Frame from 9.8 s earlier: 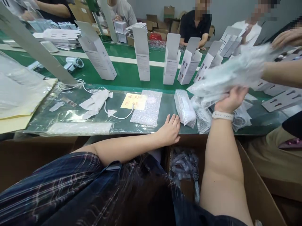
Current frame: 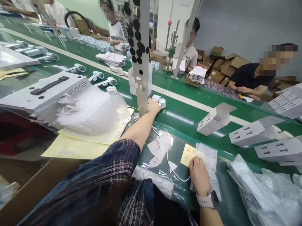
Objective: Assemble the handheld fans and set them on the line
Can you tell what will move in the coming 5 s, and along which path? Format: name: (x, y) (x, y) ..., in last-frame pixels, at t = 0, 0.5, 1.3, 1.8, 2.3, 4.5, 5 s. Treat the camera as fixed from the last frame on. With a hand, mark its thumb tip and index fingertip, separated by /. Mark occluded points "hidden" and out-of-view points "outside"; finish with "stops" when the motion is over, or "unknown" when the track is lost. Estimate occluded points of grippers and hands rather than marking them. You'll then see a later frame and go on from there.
light blue handheld fan: (155, 99) (168, 107) (175, 148) (169, 146) (163, 144) (144, 168) (195, 172)
light blue handheld fan: (161, 104) (174, 110) (187, 144) (181, 142) (175, 141) (162, 152) (220, 181)
white charging cable: (171, 168) (170, 162) (166, 169) (162, 164) (163, 170) (156, 131) (156, 131)
left hand: (163, 107)/(157, 103) (174, 115)/(170, 111) (165, 130)/(181, 149) unknown
right hand: (193, 161)/(192, 163) (196, 168)/(195, 170) (176, 178)/(173, 181) (173, 176)/(172, 183) (177, 173)/(175, 180) unknown

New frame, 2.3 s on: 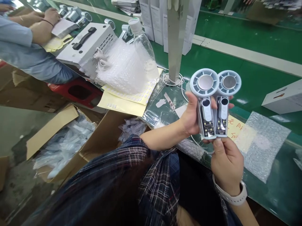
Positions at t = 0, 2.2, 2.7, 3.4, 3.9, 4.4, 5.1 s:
light blue handheld fan: (206, 100) (179, 123) (258, 146) (249, 138) (235, 135) (226, 133) (221, 130)
light blue handheld fan: (225, 100) (204, 111) (292, 168) (285, 162) (260, 150) (253, 150) (252, 146)
white charging cable: (192, 135) (186, 97) stops
left hand: (183, 82)/(211, 106) (176, 129)/(188, 127) (250, 166)/(241, 139) (246, 158)/(234, 135) (230, 155)/(225, 134) (229, 143)/(221, 129) (223, 141)/(215, 126)

